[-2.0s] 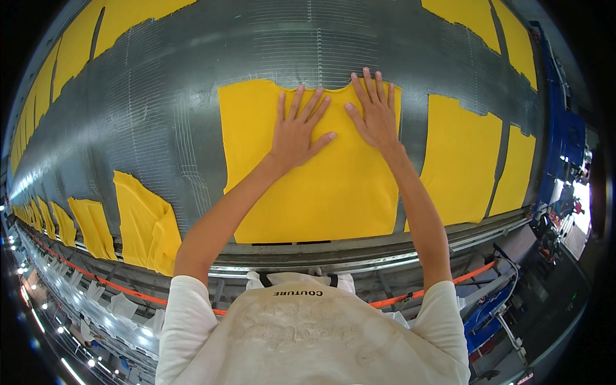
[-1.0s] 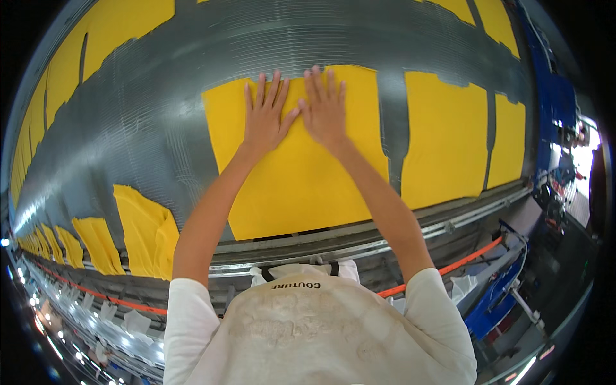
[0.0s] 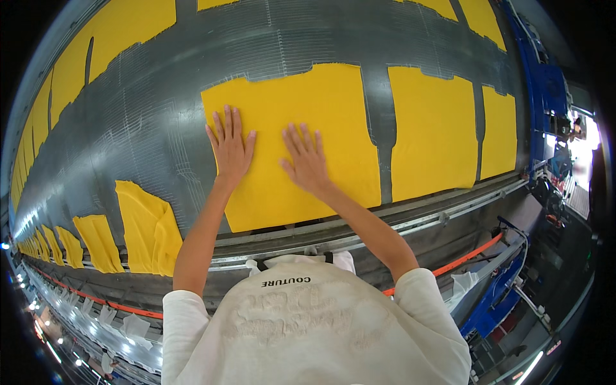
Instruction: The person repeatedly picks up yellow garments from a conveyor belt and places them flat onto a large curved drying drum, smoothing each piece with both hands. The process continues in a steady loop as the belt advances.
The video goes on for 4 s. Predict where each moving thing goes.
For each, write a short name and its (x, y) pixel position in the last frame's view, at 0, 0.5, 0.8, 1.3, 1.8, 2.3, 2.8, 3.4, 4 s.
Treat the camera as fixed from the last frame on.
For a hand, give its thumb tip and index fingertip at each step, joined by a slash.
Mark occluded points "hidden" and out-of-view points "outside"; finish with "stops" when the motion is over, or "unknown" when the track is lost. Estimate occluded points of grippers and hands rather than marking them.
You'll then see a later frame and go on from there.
yellow garment panel: (148, 231) (148, 231) (148, 231) (148, 231) (148, 231) (155, 251) (158, 232) (77, 163) (151, 189)
left hand: (253, 133)/(235, 109) (283, 186)/(274, 161) (244, 201)/(224, 187) (220, 269)/(203, 269) (228, 282)/(233, 281) (169, 281)/(171, 275) (146, 239)/(141, 237) (42, 185)/(45, 178) (128, 225)/(123, 213)
right hand: (287, 156)/(293, 127) (323, 172)/(336, 148) (360, 140)/(377, 122) (318, 168)/(331, 145) (207, 239)/(222, 230) (173, 235)/(171, 227) (194, 242)/(198, 233) (132, 121)/(140, 118) (222, 189)/(227, 186)

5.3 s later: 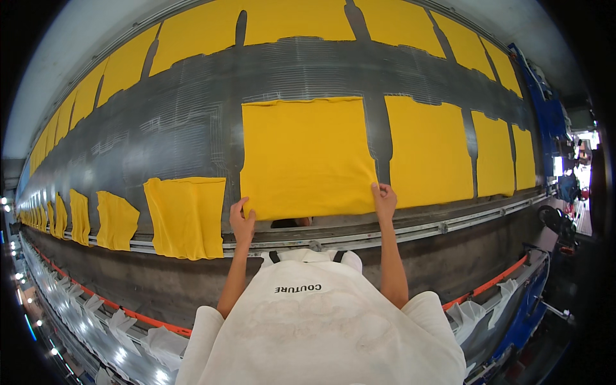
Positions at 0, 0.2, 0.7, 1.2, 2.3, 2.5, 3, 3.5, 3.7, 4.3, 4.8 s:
left hand: (252, 212)/(247, 200) (252, 221)/(250, 212) (250, 223)/(249, 214) (269, 207)/(261, 192) (284, 132)/(275, 108) (290, 126)/(286, 104) (304, 136)/(301, 112) (303, 113)/(300, 93) (308, 120)/(301, 100) (347, 203)/(354, 181) (343, 108)/(337, 88)
right hand: (375, 185)/(378, 188) (378, 195)/(380, 197) (382, 196)/(384, 197) (382, 193)/(386, 190) (346, 171)/(349, 162) (324, 156)/(328, 136) (304, 134)/(306, 111) unknown

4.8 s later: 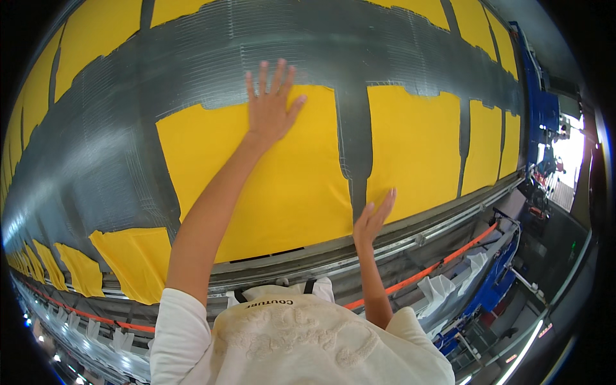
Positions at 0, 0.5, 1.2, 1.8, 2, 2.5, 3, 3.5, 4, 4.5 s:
yellow garment panel: (258, 175) (270, 180) (260, 178) (273, 179) (272, 178) (273, 183) (108, 329) stops
left hand: (304, 102)/(295, 72) (330, 110)/(335, 80) (329, 192)/(328, 157) (328, 139)/(326, 103) (334, 168)/(335, 133) (342, 228)/(353, 200) (296, 215)/(291, 188) (214, 232)/(190, 221) (192, 292)/(193, 286) (159, 280)/(151, 272)
right hand: (370, 203)/(391, 190) (360, 232)/(379, 223) (339, 168)/(343, 164) (353, 227)/(361, 223) (346, 232)/(350, 231) (349, 232)/(353, 232) (362, 239)/(374, 233) (365, 230)/(375, 223) (230, 248)/(241, 238) (172, 262)/(174, 252)

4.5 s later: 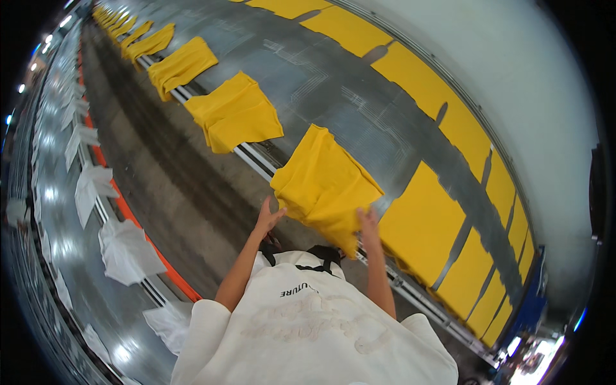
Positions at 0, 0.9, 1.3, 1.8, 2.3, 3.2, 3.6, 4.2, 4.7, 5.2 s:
yellow garment panel: (324, 188) (351, 156) (391, 101) (355, 145) (344, 157) (340, 158) stops
left hand: (286, 208)/(271, 197) (296, 77)/(297, 85) (332, 42)/(329, 44) (293, 120)/(303, 112) (280, 144)/(290, 133) (272, 154)/(280, 148) (268, 149)/(273, 142) (255, 165)/(252, 166) (220, 212)/(214, 216) (215, 213)/(211, 215)
right hand: (364, 209)/(363, 207) (453, 197)/(450, 189) (459, 143)/(453, 145) (402, 190)/(401, 195) (381, 212)/(378, 215) (367, 217)/(368, 220) (366, 225)/(366, 228) (364, 231)/(369, 232) stops

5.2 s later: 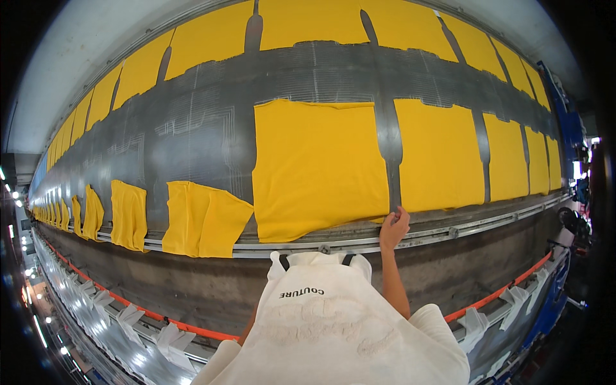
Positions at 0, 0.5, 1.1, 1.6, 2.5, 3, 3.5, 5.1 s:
left hand: (268, 293)/(267, 297) (238, 153)/(239, 161) (289, 236)/(286, 227) (278, 231)/(278, 225) (283, 233)/(281, 226) (299, 125)/(283, 107) (291, 122)/(276, 103) (319, 146)/(313, 122)
right hand: (393, 214)/(399, 208) (378, 175)/(381, 167) (307, 234)/(307, 226) (301, 231)/(299, 224) (302, 235)/(301, 228) (337, 162)/(342, 149) (323, 147)/(326, 127) (316, 149)/(318, 125)

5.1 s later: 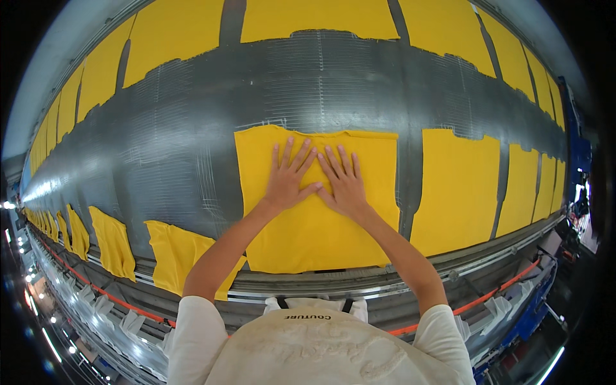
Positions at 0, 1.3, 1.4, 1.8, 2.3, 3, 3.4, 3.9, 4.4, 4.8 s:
left hand: (321, 185)/(315, 151) (313, 267)/(312, 264) (313, 267)/(312, 264) (313, 269)/(312, 266) (312, 270)/(311, 267) (289, 240)/(281, 226) (298, 234)/(287, 212) (334, 186)/(333, 156) (336, 159)/(327, 129) (338, 173)/(336, 143)
right hand: (318, 187)/(321, 156) (329, 265)/(327, 262) (329, 266)/(327, 262) (330, 269)/(327, 265) (329, 269)/(327, 266) (375, 172)/(379, 160) (370, 130)/(372, 125) (374, 135)/(379, 126) (367, 179)/(373, 159) (350, 164)/(356, 135)

